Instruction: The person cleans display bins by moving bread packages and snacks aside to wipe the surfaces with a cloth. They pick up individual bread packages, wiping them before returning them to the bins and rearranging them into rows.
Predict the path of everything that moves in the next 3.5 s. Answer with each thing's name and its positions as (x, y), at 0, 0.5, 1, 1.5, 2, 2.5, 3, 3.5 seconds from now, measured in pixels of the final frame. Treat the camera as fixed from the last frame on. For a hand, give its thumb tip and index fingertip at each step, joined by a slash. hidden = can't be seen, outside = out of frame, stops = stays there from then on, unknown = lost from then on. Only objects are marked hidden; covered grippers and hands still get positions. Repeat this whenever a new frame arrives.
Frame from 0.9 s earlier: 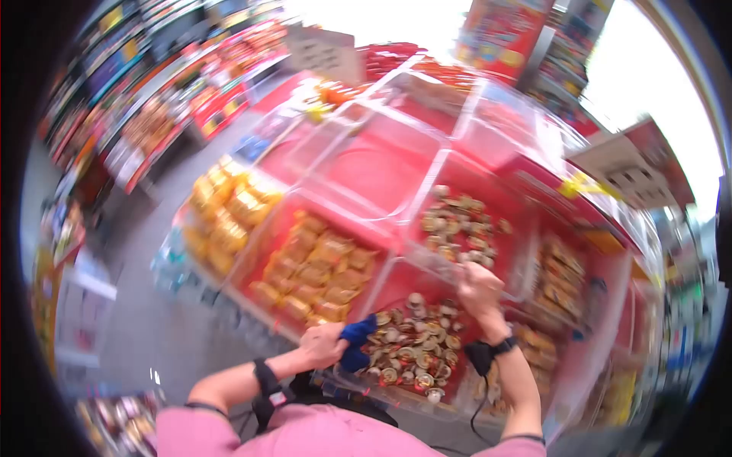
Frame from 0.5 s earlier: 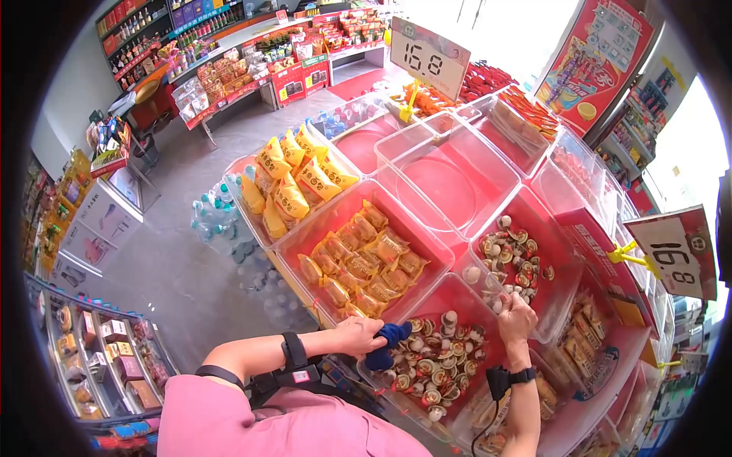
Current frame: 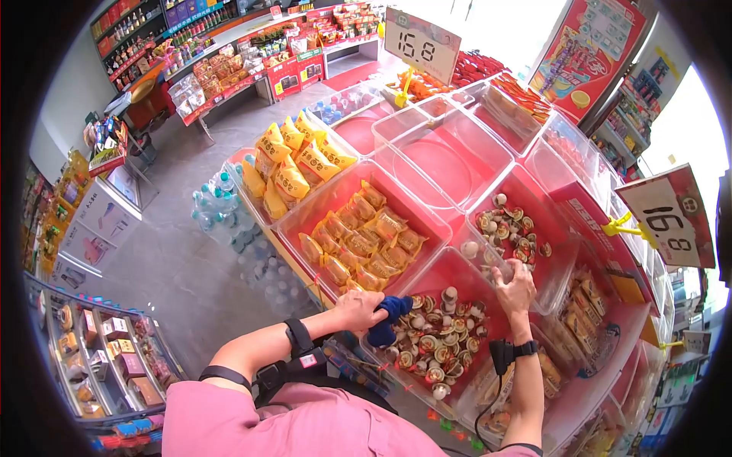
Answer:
blue cleaning cloth: (388, 319) (409, 334) (401, 349) (398, 366) (427, 364) (284, 232) (335, 306) (314, 309)
left hand: (386, 312)/(376, 304) (411, 328)/(417, 322) (405, 340)/(410, 337) (396, 362)/(397, 357) (326, 293)/(328, 284) (261, 250)/(274, 232) (268, 252)/(280, 231) (288, 261)/(294, 238)
right hand: (497, 271)/(511, 263) (420, 351)/(427, 312) (411, 355)/(401, 334) (406, 379)/(407, 356) (438, 362)/(446, 343) (287, 247)/(295, 224) (351, 321)/(357, 294) (340, 318)/(347, 296)

